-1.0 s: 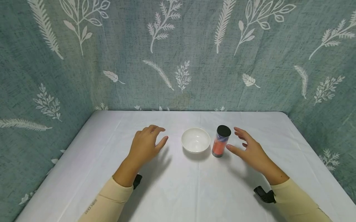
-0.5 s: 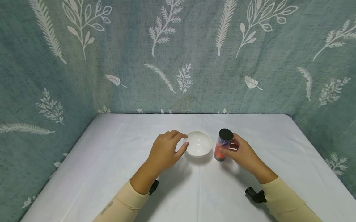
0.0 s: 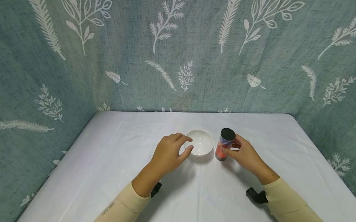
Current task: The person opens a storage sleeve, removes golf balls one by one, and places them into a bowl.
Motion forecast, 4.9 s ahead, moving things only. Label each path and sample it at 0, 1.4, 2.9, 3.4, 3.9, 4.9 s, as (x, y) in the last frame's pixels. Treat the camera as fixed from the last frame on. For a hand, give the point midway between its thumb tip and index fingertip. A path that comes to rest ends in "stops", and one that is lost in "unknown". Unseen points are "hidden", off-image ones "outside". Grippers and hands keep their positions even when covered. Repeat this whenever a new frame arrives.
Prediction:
clear plastic golf ball tube: (224, 146) (221, 160) (217, 176) (219, 176) (219, 174) (219, 173)
black round cap: (228, 134) (222, 145) (205, 159) (201, 163) stops
blue golf ball: (226, 142) (222, 154) (212, 168) stops
orange golf ball: (223, 149) (221, 163) (218, 175) (220, 174) (221, 173) (222, 171)
orange golf ball: (221, 155) (220, 169) (224, 185) (228, 187) hidden hidden
left hand: (187, 144) (189, 147) (202, 158) (203, 161) stops
right hand: (217, 143) (215, 154) (204, 171) stops

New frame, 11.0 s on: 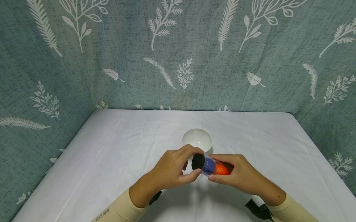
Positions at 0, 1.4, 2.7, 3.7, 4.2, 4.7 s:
clear plastic golf ball tube: (219, 169) (221, 164) (225, 159) stops
black round cap: (198, 162) (196, 156) (199, 161) (199, 174) (197, 177) (195, 180)
blue golf ball: (209, 166) (210, 159) (215, 154) stops
orange golf ball: (221, 170) (224, 164) (228, 160) stops
left hand: (198, 161) (193, 155) (196, 162) (196, 174) (193, 179) (192, 181)
right hand: (202, 167) (205, 161) (210, 156) stops

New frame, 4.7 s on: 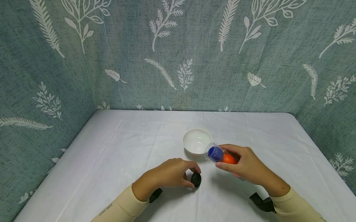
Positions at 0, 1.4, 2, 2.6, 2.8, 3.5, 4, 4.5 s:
clear plastic golf ball tube: (226, 159) (225, 159) (225, 159) (225, 159) (224, 160) (223, 162) (224, 164) (224, 166)
blue golf ball: (216, 154) (215, 154) (215, 155) (215, 155) (214, 156) (213, 158) (212, 161) (212, 163)
left hand: (193, 181) (189, 182) (189, 182) (190, 181) (192, 177) (195, 154) (199, 160) (200, 163)

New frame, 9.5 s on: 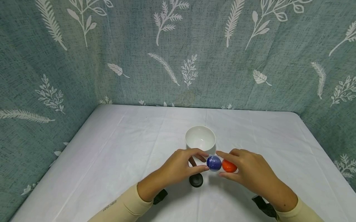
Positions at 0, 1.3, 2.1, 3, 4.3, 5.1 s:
blue golf ball: (214, 163) (212, 163) (210, 163) (208, 162) (201, 152) (199, 136)
left hand: (204, 162) (204, 162) (205, 164) (203, 162) (195, 153) (194, 137)

